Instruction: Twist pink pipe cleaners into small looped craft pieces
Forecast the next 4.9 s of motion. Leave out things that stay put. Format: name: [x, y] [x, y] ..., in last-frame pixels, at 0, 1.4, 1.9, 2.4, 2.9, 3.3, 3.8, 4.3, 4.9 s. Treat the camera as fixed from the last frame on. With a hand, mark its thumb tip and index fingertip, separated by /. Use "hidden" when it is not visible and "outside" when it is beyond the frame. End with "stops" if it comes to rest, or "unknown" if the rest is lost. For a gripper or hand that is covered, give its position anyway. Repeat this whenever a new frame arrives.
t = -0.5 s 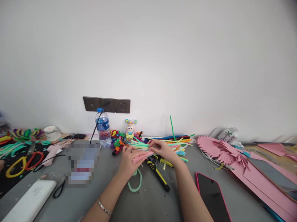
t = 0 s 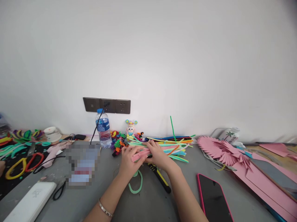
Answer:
bunch of pink pipe cleaners: [152, 150] [150, 150] [152, 149] [151, 153] [132, 146] [117, 139] [122, 134] [145, 136] [156, 140]
bundle of green and blue pipe cleaners: [160, 148] [159, 149] [161, 149] [158, 148] [155, 147] [157, 143] [171, 135] [176, 146] [176, 147]
left hand: [143, 155]/[144, 151] [142, 153]/[147, 150] [141, 152]/[145, 150] [147, 157]/[148, 156] [128, 146]/[128, 144] [95, 133]/[94, 134] [95, 135]/[96, 134] [126, 142]/[126, 139] [138, 149]/[136, 147]
right hand: [142, 159]/[141, 145] [144, 153]/[141, 143] [147, 151]/[144, 144] [144, 158]/[142, 142] [150, 149]/[143, 141] [156, 146]/[146, 137] [172, 141]/[162, 129] [150, 146]/[148, 134] [157, 135]/[156, 135]

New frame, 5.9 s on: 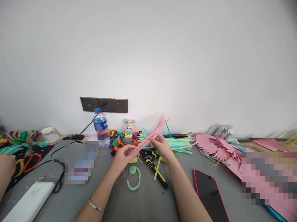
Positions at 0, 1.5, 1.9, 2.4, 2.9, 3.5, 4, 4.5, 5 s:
bunch of pink pipe cleaners: [149, 139] [144, 142] [139, 143] [138, 141] stops
single pink pipe cleaner: hidden hidden [158, 137] [161, 137] [161, 138] [154, 137] [153, 140] [143, 140] [144, 142]
left hand: [139, 152]/[138, 149] [137, 155]/[137, 150] [127, 150]/[133, 148] [129, 149]/[134, 145] [137, 154]/[140, 153] [131, 146]/[130, 145] [130, 145]/[127, 148] [133, 149]/[127, 146] [143, 165]/[137, 155]
right hand: [149, 138]/[151, 137] [146, 138]/[149, 141] [159, 131]/[156, 133] [167, 129]/[162, 131] [166, 129]/[163, 129] [137, 144]/[138, 146] [135, 146]/[136, 150] [140, 144]/[140, 145] [140, 153]/[140, 154]

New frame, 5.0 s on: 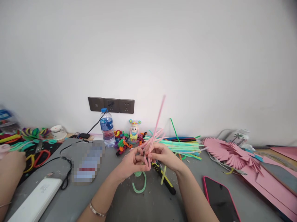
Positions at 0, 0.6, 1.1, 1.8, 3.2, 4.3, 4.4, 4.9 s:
single pink pipe cleaner: [151, 144] [152, 141] [152, 141] [160, 139] [146, 146] [153, 143] [151, 143] [144, 145]
left hand: [150, 168]/[143, 157] [143, 152]/[140, 152] [144, 152]/[138, 152] [143, 151]/[140, 149] [138, 149]/[138, 150] [134, 148]/[135, 149] [134, 148]/[135, 150] [136, 147]/[135, 147]
right hand: [147, 155]/[147, 156] [147, 149]/[147, 151] [145, 151]/[144, 147] [142, 146]/[141, 149] [143, 144]/[142, 147] [143, 144]/[144, 146] [143, 144]/[145, 146] [139, 145]/[141, 149]

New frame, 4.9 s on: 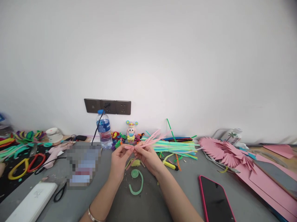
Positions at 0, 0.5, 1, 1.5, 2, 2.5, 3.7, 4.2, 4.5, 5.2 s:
single pink pipe cleaner: [141, 146] [149, 147] [146, 147] [147, 151] [145, 153] [145, 148] [144, 148] [143, 150] [143, 151] [144, 155]
left hand: [132, 148]/[132, 148] [132, 147]/[132, 147] [136, 149]/[130, 149] [147, 166]/[138, 165] [149, 171]/[144, 164] [146, 161]/[148, 168] [141, 156]/[145, 158] [142, 156]/[143, 157] [142, 155]/[142, 158] [144, 157]/[143, 164]
right hand: [135, 147]/[137, 150] [134, 147]/[137, 153] [140, 148]/[140, 152] [145, 153]/[145, 155] [143, 157]/[144, 157] [142, 149]/[146, 151] [143, 148]/[144, 149] [142, 148]/[144, 150] [142, 148]/[142, 149] [143, 154]/[142, 151]

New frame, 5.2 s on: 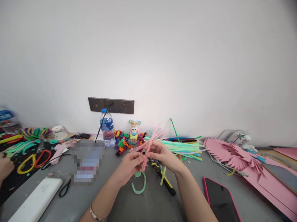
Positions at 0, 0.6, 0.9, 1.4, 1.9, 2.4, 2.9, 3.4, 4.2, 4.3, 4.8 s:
single pink pipe cleaner: [147, 154] [145, 156] [145, 156] [143, 149] [145, 152] [142, 147] [144, 146] [144, 157] [141, 154] [141, 154] [139, 151]
left hand: [147, 156]/[146, 164] [147, 161]/[145, 164] [147, 160]/[145, 165] [140, 150]/[141, 154] [132, 144]/[132, 145] [134, 145]/[133, 145] [140, 150]/[139, 152] [147, 161]/[146, 166] [142, 156]/[141, 160] [142, 156]/[140, 159] [135, 147]/[135, 152]
right hand: [146, 154]/[145, 150] [145, 154]/[143, 159] [144, 154]/[143, 158] [142, 148]/[142, 152] [137, 152]/[130, 149] [140, 148]/[136, 148] [145, 144]/[146, 146] [143, 156]/[145, 161] [141, 151]/[143, 155] [140, 151]/[142, 155] [139, 151]/[137, 152]

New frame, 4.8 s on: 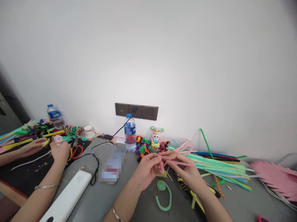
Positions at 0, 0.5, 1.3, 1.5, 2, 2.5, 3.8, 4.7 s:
single pink pipe cleaner: [167, 161] [162, 162] [174, 178] [173, 179] [169, 170] [169, 170] [160, 160] [164, 160]
left hand: [162, 156]/[161, 160] [155, 151]/[153, 153] [176, 180]/[175, 179] [177, 181]/[173, 178] [174, 173]/[166, 173] [173, 172]/[168, 174] [159, 153]/[156, 155] [164, 158]/[160, 162]
right hand: [167, 161]/[164, 162] [161, 164]/[156, 156] [174, 170]/[175, 175] [172, 171]/[173, 178] [169, 162]/[170, 167] [169, 161]/[170, 167] [161, 160]/[161, 162] [168, 157]/[167, 158]

